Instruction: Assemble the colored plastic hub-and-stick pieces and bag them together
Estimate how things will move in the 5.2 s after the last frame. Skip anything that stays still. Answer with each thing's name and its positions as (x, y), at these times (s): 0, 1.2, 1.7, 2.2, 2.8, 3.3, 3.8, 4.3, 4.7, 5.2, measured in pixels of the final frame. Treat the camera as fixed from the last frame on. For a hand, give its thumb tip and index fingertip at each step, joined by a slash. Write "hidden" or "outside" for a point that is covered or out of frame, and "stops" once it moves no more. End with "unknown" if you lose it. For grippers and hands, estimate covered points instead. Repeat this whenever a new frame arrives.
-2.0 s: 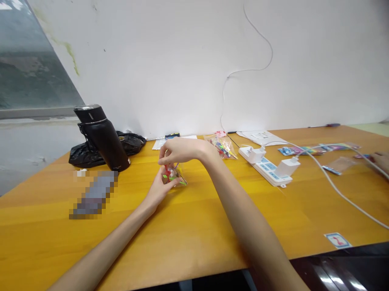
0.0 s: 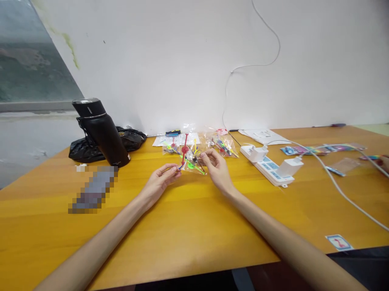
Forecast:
clear bag of colored plastic pieces: (192, 158) (178, 182) (182, 194) (182, 192) (182, 197) (182, 200) (182, 198) (182, 190) (177, 178) (189, 162)
red plastic hub-and-stick piece: (185, 150) (172, 186) (175, 189) (175, 186) (174, 193) (174, 195) (174, 193) (173, 186) (172, 179) hidden
left hand: (176, 168)/(178, 167) (177, 168)/(178, 163) (179, 169)/(179, 166) (177, 169)/(175, 166) (181, 173)/(177, 170) (178, 171)/(178, 171) (179, 171)/(177, 169) (178, 168)/(174, 167) (166, 160)/(167, 160) (168, 163)/(172, 166)
right hand: (202, 154)/(203, 159) (188, 176)/(190, 179) (193, 167)/(192, 167) (193, 167)/(190, 174) (190, 170)/(187, 169) (192, 171)/(188, 169) (192, 170)/(189, 169) (189, 173)/(186, 168) (183, 187)/(181, 174) (194, 166)/(195, 160)

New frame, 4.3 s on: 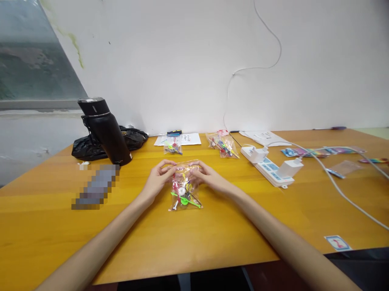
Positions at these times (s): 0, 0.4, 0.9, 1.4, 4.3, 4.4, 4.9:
clear bag of colored plastic pieces: (185, 188) (180, 176) (192, 161) (224, 143) (227, 145) stops
clear bag of colored plastic pieces: (173, 146) (173, 146) (173, 146) (173, 146) (176, 154) (179, 158) (186, 168)
left hand: (180, 167)/(176, 166) (168, 159)/(169, 159) (170, 162)/(174, 165) (174, 165)/(175, 166) (180, 162)/(172, 150) (181, 168)/(173, 152) (183, 176)/(180, 158)
right hand: (191, 172)/(188, 167) (185, 186)/(183, 173) (196, 166)/(196, 160) (230, 146)/(231, 146) (183, 184)/(172, 193) (194, 159)/(191, 163) (204, 165)/(201, 167)

